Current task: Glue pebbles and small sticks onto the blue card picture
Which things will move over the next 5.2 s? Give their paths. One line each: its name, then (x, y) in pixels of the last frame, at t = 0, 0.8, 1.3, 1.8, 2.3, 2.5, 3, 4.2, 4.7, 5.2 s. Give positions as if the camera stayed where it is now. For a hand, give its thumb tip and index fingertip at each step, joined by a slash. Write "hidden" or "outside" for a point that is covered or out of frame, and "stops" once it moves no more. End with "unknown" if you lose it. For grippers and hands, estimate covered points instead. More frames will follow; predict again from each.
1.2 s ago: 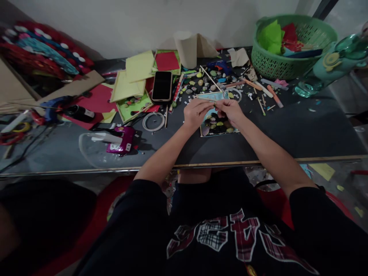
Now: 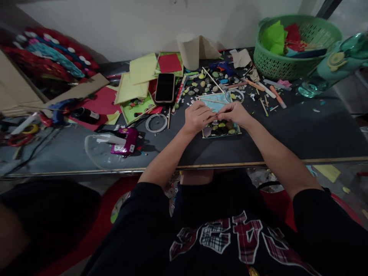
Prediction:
left hand: (218, 118)/(215, 117) (213, 105)/(212, 108) (213, 107)/(212, 109) (213, 106)/(211, 108) (212, 106)/(211, 109) (212, 106)/(211, 109) (212, 107)/(212, 106) (214, 113)/(213, 113) (204, 102)/(205, 103) (209, 105)/(208, 107)
right hand: (214, 118)/(218, 116) (321, 97)/(318, 99) (238, 96)/(250, 98) (214, 107)/(232, 100) (225, 114)/(237, 102) (224, 114)/(238, 102) (219, 114)/(236, 104) (217, 114)/(228, 110) (220, 109)/(231, 103) (224, 112)/(234, 104)

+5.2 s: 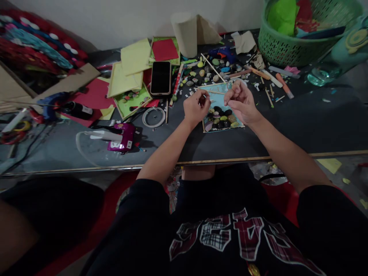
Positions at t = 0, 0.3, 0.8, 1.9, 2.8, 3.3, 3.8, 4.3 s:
white tape roll: (237, 86) (237, 86) (237, 86) (237, 86) (237, 86) (237, 86) (236, 87) (222, 84)
left hand: (209, 96)/(208, 99) (209, 96)/(208, 98) (208, 97)/(209, 98) (208, 99)/(209, 99) (184, 80)/(207, 91) (175, 78)/(209, 74) (177, 77)/(205, 78) (218, 100)/(215, 82)
right hand: (227, 104)/(237, 94) (225, 103)/(238, 94) (253, 79)/(252, 92) (273, 67)/(257, 93) (274, 66)/(260, 90) (271, 65)/(258, 90) (233, 93)/(235, 91) (221, 95)/(222, 95)

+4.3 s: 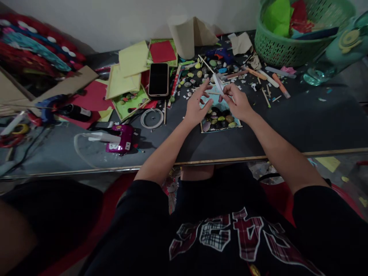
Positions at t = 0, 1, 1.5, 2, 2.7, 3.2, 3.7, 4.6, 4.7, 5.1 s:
white tape roll: (219, 84) (220, 88) (218, 90) (218, 92) (220, 97) (221, 97) (246, 85) stops
left hand: (215, 100)/(212, 83) (212, 104)/(220, 90) (215, 101)/(213, 98) (217, 103)/(215, 99) (223, 111)/(220, 106) (219, 110)/(219, 104) (213, 98)/(211, 97) (205, 92)/(200, 77) (196, 90)/(194, 77) (193, 85)/(193, 82)
right hand: (218, 95)/(220, 95) (218, 95)/(217, 93) (215, 100)/(212, 98) (218, 102)/(217, 101) (216, 105)/(223, 107) (219, 94)/(224, 100) (221, 95)/(221, 89) (223, 91)/(220, 94) (224, 90)/(222, 92) (225, 91)/(226, 92)

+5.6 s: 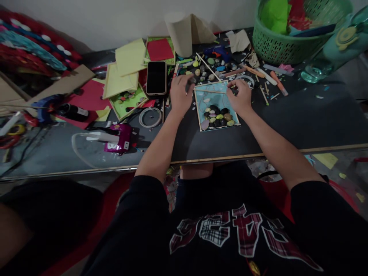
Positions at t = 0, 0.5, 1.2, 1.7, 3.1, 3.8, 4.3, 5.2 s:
left hand: (195, 85)/(195, 77) (216, 105)/(219, 106) (219, 107)/(218, 110) (221, 105)/(218, 112) (213, 103)/(216, 103) (213, 107)/(218, 107) (213, 106)/(218, 108) (208, 104)/(218, 103)
right hand: (226, 89)/(225, 88) (225, 95)/(222, 90) (222, 106)/(220, 100) (220, 107)/(218, 99) (220, 102)/(215, 96) (218, 103)/(215, 101) (222, 103)/(219, 97) (223, 107)/(219, 96)

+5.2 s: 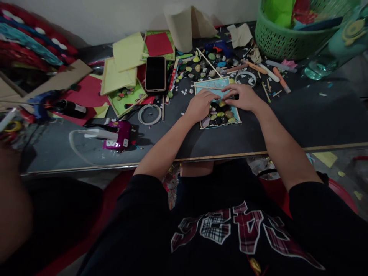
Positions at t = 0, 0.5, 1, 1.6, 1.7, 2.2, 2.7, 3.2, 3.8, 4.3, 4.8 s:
left hand: (208, 101)/(219, 100) (209, 98)/(217, 96) (211, 100)/(217, 98) (220, 102)/(222, 92) (219, 101)/(222, 93) (209, 91)/(211, 77) (213, 95)/(217, 83) (215, 96)/(218, 85) (213, 93)/(216, 83) (215, 94)/(216, 84) (215, 96)/(216, 86)
right hand: (224, 104)/(220, 93) (221, 105)/(217, 96) (217, 107)/(216, 87) (213, 96)/(223, 69) (214, 96)/(226, 68) (225, 83)/(227, 70) (218, 90)/(217, 92) stops

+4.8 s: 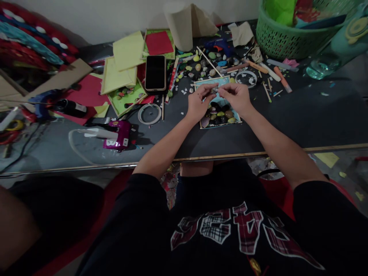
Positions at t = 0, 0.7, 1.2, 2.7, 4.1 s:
right hand: (216, 90)/(218, 92) (215, 90)/(220, 83) (215, 96)/(216, 88) (215, 96)/(217, 84) (213, 96)/(219, 83)

